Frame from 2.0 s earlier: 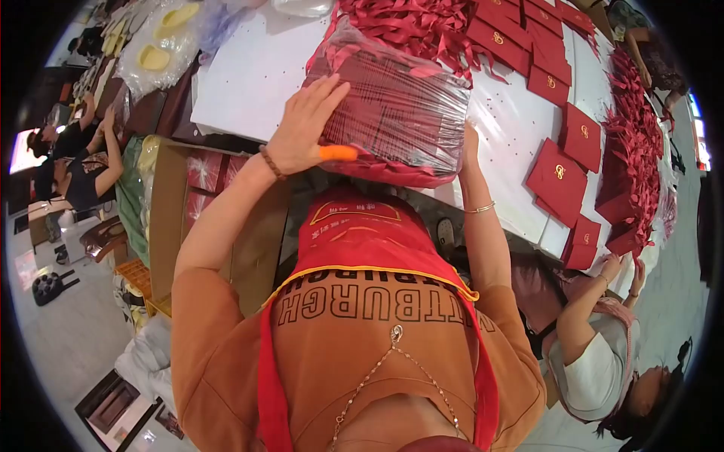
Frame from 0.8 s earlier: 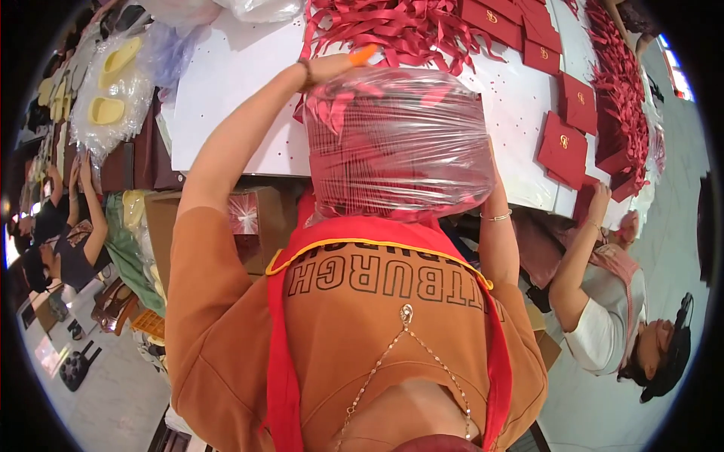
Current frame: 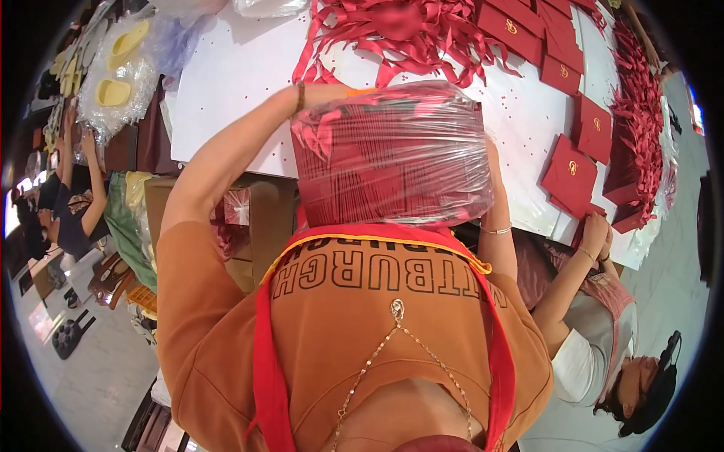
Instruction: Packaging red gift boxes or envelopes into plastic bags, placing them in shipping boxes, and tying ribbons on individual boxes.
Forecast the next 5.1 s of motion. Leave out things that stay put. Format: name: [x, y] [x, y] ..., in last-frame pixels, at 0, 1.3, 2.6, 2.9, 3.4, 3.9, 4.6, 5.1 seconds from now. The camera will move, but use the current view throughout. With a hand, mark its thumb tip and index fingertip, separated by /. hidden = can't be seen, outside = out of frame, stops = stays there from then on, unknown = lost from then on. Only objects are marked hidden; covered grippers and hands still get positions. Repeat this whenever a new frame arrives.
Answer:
clear plastic bag of red gift boxes: [393, 158] [389, 147] [389, 150] [379, 173] [390, 161] [380, 156] [388, 160] [401, 166]
left hand: [363, 95]/[372, 98] [356, 27]/[375, 36] [285, 111]/[301, 91] [401, 128]/[402, 64] [410, 116]/[403, 94] [387, 125]/[387, 95] [377, 95]/[359, 34] [278, 64]/[296, 51]
right hand: [478, 124]/[462, 128] [472, 126]/[457, 127] [466, 40]/[440, 82] [440, 40]/[395, 39] [463, 59]/[418, 40] [406, 127]/[402, 81] [440, 99]/[430, 73] [575, 60]/[481, 28]

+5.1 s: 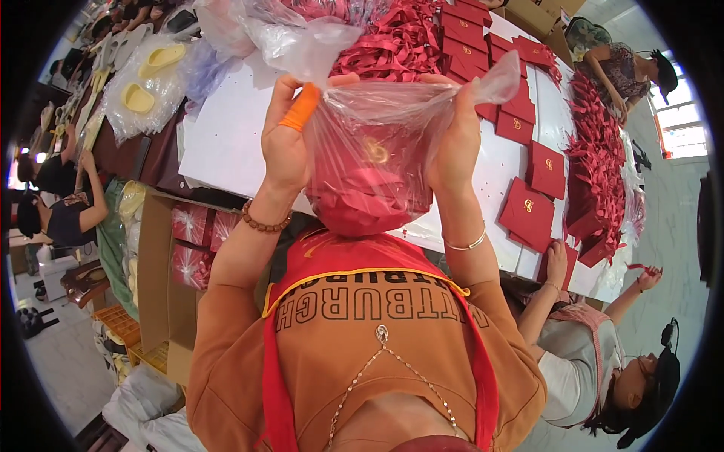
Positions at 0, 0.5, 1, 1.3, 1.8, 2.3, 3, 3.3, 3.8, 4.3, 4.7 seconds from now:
clear plastic bag of red gift boxes: [369, 158] [366, 161] [366, 163] [367, 161] [364, 169] [356, 187] [425, 166] [380, 171] [386, 165] [386, 172] [386, 183]
left hand: [308, 85]/[319, 80] [366, 111]/[365, 83] [320, 68]/[343, 63] [314, 63]/[328, 51] [322, 63]/[327, 48] [462, 105]/[491, 82] [343, 133]/[363, 141] [325, 162]/[302, 125] [365, 204]/[371, 155] [373, 101]/[365, 114] [366, 128]/[363, 135]
right hand: [479, 84]/[422, 77] [485, 90]/[427, 76] [476, 87]/[426, 84] [477, 85]/[448, 90] [434, 105]/[431, 94] [368, 142]/[352, 107] [533, 150]/[511, 143] [461, 164]/[447, 166] [463, 164]/[450, 164] [467, 159]/[452, 153] [469, 168]/[454, 162]

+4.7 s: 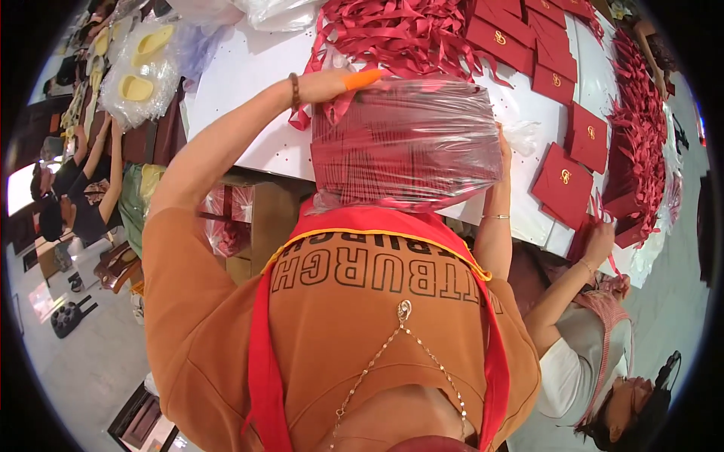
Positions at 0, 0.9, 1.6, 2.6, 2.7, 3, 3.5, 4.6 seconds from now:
clear plastic bag of red gift boxes: [405, 145] [411, 132] [415, 124] [409, 132] [410, 131] [411, 126] [403, 131] [406, 131]
left hand: [374, 88]/[374, 92] [353, 160]/[367, 112] [339, 161]/[360, 114] [391, 68]/[408, 66] [394, 68]/[411, 68] [440, 67]/[444, 80] [428, 70]/[419, 95] [402, 73]/[415, 76]
right hand: [501, 127]/[484, 119] [506, 135]/[488, 121] [506, 133]/[488, 120] [499, 143]/[485, 135] [499, 144]/[485, 136] [501, 149]/[489, 145] [500, 148]/[486, 143] [500, 144]/[487, 139]

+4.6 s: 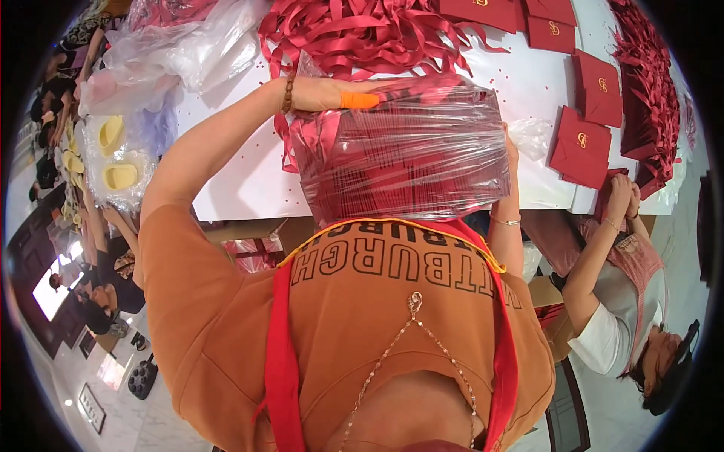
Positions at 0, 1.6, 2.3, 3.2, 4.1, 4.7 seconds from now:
clear plastic bag of red gift boxes: [403, 153] [373, 165] [370, 167] [370, 161] [369, 162] [375, 164]
left hand: [378, 101]/[394, 86] [452, 91]/[454, 108] [405, 104]/[410, 98] [309, 120]/[322, 99] [330, 131]/[332, 113] [353, 126]/[369, 99]
right hand: [505, 129]/[490, 128] [467, 152]/[448, 143] [475, 148]/[456, 144] [483, 141]/[460, 136] [485, 137]/[460, 130] [482, 126]/[457, 120]

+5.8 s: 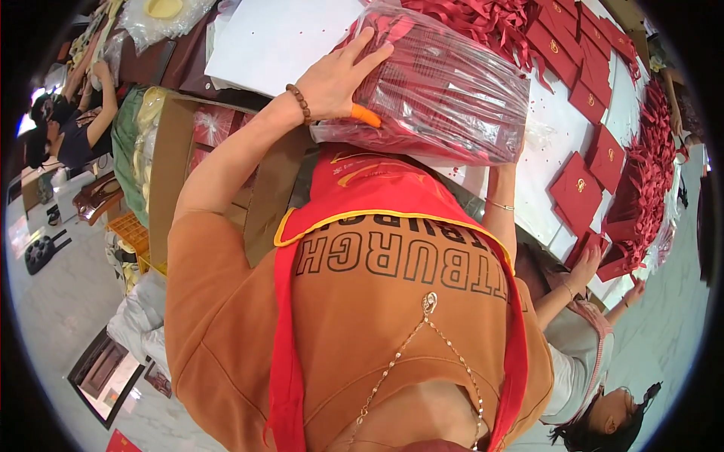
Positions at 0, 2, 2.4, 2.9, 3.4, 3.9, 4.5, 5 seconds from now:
clear plastic bag of red gift boxes: [432, 90] [449, 110] [442, 112] [436, 105] [436, 114] [419, 120] [419, 108] [461, 89]
left hand: [374, 119]/[392, 48] [433, 25]/[437, 47] [444, 32]/[433, 53] [486, 24]/[478, 40] [523, 58]/[515, 82] [513, 104]/[480, 107] [503, 67]/[487, 92] [456, 8]/[464, 23]

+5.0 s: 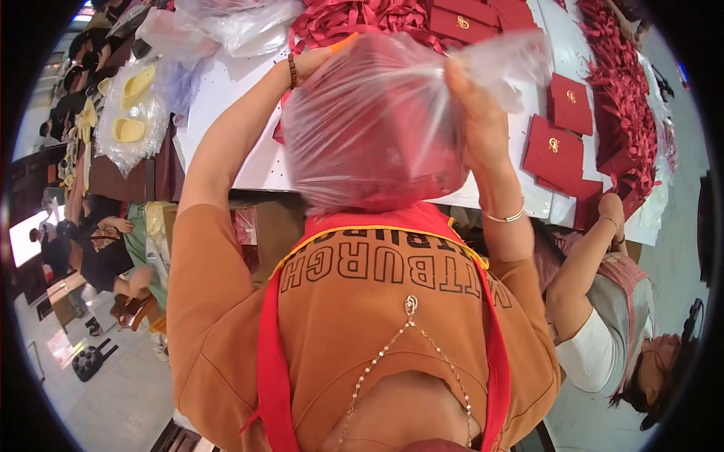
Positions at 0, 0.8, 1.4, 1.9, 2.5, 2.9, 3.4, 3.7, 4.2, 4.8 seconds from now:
clear plastic bag of red gift boxes: [379, 122] [370, 146] [378, 130] [376, 124] [377, 113] [374, 113] [371, 117] [374, 118] [373, 118] [372, 127]
left hand: [350, 44]/[367, 52] [397, 93]/outside [329, 16]/[369, 18] [301, 1]/[337, 25] [377, 52]/[386, 27] [333, 21]/[341, 5] [344, 14]/outside [369, 29]/[378, 22] [344, 12]/[365, 10] [432, 37]/outside
right hand: [454, 72]/[434, 63] [350, 56]/[332, 50] [478, 21]/[439, 15] [478, 10]/[431, 13] outside/[346, 32] [356, 80]/[348, 42] [385, 12]/[384, 54] [366, 49]/[367, 75] [387, 56]/[369, 61] [369, 83]/[355, 61]

